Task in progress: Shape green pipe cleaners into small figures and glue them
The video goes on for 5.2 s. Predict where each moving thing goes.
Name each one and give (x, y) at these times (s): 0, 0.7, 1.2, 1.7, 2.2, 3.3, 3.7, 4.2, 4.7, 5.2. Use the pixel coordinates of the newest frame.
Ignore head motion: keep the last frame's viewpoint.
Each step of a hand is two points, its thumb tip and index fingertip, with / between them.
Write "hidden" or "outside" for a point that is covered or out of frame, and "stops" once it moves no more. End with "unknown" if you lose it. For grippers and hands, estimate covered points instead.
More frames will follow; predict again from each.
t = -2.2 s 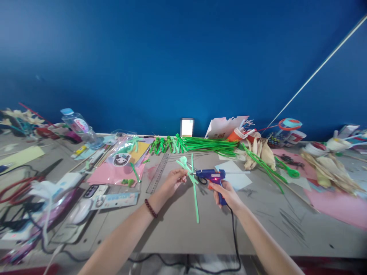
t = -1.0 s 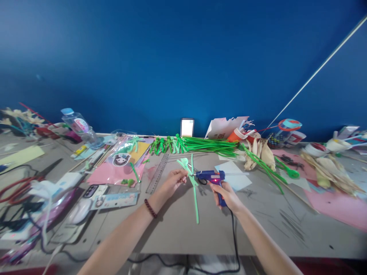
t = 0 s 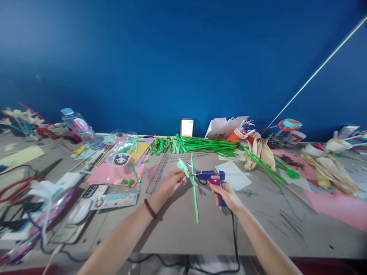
blue hot glue gun: (214, 179) (216, 177) (213, 178) (215, 178) (239, 175) stops
light green pipe cleaner figure: (186, 170) (181, 170) (179, 170) (181, 170) (180, 167) (185, 164) (185, 163) (181, 163) (181, 161) (179, 160)
long light green pipe cleaner: (195, 194) (195, 194) (195, 194) (195, 194) (195, 194) (195, 194) (195, 194) (195, 194) (210, 182) (217, 169)
left hand: (187, 174)/(187, 177) (186, 173)/(185, 172) (185, 173)/(184, 172) (186, 171)/(184, 172) (184, 169)/(182, 173) (184, 169)/(182, 174) (184, 169)/(182, 172) (182, 167)/(182, 170) (182, 166)/(181, 171) (179, 165)/(178, 169)
right hand: (210, 184)/(213, 193) (211, 182)/(209, 188) (210, 182)/(206, 190) (217, 182)/(210, 189) (236, 191)/(229, 180) (242, 187)/(241, 182) (242, 183)/(244, 181) (193, 161)/(196, 165) (195, 155)/(196, 159) (201, 163)/(201, 164)

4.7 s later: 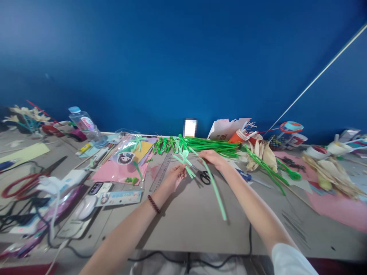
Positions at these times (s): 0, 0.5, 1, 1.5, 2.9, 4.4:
long light green pipe cleaner: (213, 181) (222, 168) (199, 163) (195, 164) (193, 169) (191, 169)
right hand: (199, 155)/(199, 159) (205, 162)/(205, 163) (196, 162)/(196, 164) (196, 162)/(196, 163) (193, 169)/(195, 172) (193, 170)/(192, 172)

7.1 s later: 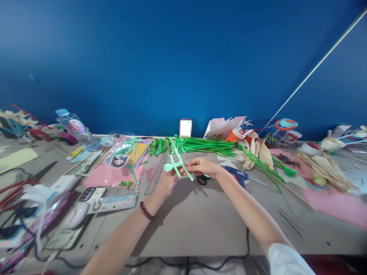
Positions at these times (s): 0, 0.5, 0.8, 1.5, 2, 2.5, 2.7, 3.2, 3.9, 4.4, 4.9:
light green pipe cleaner figure: (176, 165) (178, 163) (181, 161) (176, 160) (176, 159) (175, 159) (175, 160) (178, 160) (176, 156) (180, 158) (175, 157)
long light green pipe cleaner: hidden (223, 167) (226, 170) (222, 168) (221, 177) (219, 172) (218, 169) (214, 166) (220, 178) (220, 169) (217, 174)
left hand: (185, 170)/(185, 168) (171, 162)/(173, 157) (182, 169)/(182, 170) (183, 167)/(181, 168) (182, 167)/(180, 170) (182, 167)/(183, 167) (182, 166)/(182, 169) (182, 168)/(182, 170) (181, 167)/(179, 167) stops
right hand: (186, 169)/(186, 173) (189, 165)/(189, 168) (192, 162)/(191, 166) (187, 167)/(186, 170) (186, 166)/(184, 167) (188, 165)/(184, 167) (186, 168)/(187, 172) (184, 171)/(185, 174) (185, 164)/(184, 168) (187, 164)/(184, 166) (184, 165)/(181, 168)

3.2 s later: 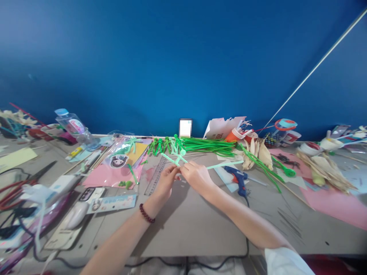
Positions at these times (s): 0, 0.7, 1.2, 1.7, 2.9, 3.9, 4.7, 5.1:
light green pipe cleaner figure: (178, 160) (176, 157) (180, 159) (174, 157) (169, 165) (179, 156) (181, 171) (177, 173)
long light green pipe cleaner: (214, 167) (220, 178) (219, 169) (217, 174) (216, 174) (221, 180) (189, 169) (182, 160)
right hand: (184, 171)/(184, 174) (184, 164)/(183, 168) (186, 164)/(183, 166) (183, 165)/(181, 168) (184, 165)/(182, 168) (190, 159)/(187, 162) (185, 165)/(186, 166) (181, 168)/(180, 170)

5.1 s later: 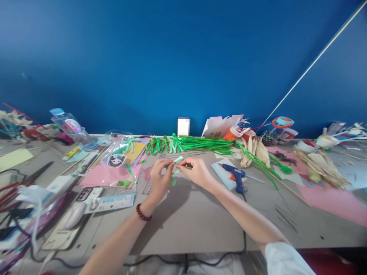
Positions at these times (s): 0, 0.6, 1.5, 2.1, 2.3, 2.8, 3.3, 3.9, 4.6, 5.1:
light green pipe cleaner figure: (175, 171) (178, 172) (180, 174) (178, 172) (181, 171) (180, 173) (178, 173) (179, 173) (180, 174) (182, 173)
long light green pipe cleaner: (179, 159) (215, 171) (187, 165) (215, 165) (217, 161) (186, 163) (217, 162) (215, 163) (184, 163) (185, 165)
left hand: (173, 164)/(175, 164) (177, 164)/(178, 163) (179, 169)/(181, 168) (176, 166)/(179, 166) (177, 169)/(182, 169) (177, 169)/(179, 168) (178, 165)/(179, 163) (177, 166)/(178, 167) (178, 168)/(180, 169) (180, 171)/(183, 171)
right hand: (179, 167)/(177, 169) (184, 164)/(181, 166) (186, 163)/(184, 166) (184, 168)/(185, 173) (186, 164)/(187, 168) (188, 164)/(185, 166) (186, 167)/(188, 172) (184, 170)/(187, 174) (188, 165)/(187, 169) (189, 166)/(190, 170)

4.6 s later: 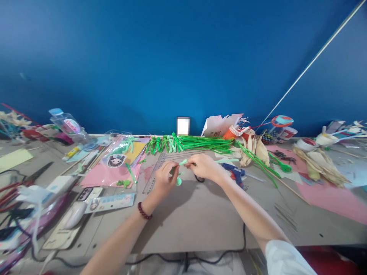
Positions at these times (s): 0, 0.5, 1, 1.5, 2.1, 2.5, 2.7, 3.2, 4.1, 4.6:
long light green pipe cleaner: (184, 162) (185, 164) (184, 164) (185, 165) (183, 162) (190, 168) (189, 166) (183, 165) (185, 164) (187, 160)
left hand: (178, 168)/(179, 169) (180, 171)/(183, 171) (176, 169)/(179, 169) (180, 169)/(182, 167) (180, 165)/(182, 168) (185, 175)/(189, 175) (183, 173)/(187, 171) (178, 169)/(182, 167) (179, 168)/(182, 165) (186, 162)/(186, 162)
right hand: (188, 165)/(187, 168) (188, 165)/(190, 169) (188, 165)/(187, 171) (189, 169)/(193, 176) (188, 172)/(190, 178) (190, 161)/(189, 164) (191, 159)/(189, 164) (185, 170)/(187, 174) (189, 172)/(192, 177) (192, 167)/(195, 173)

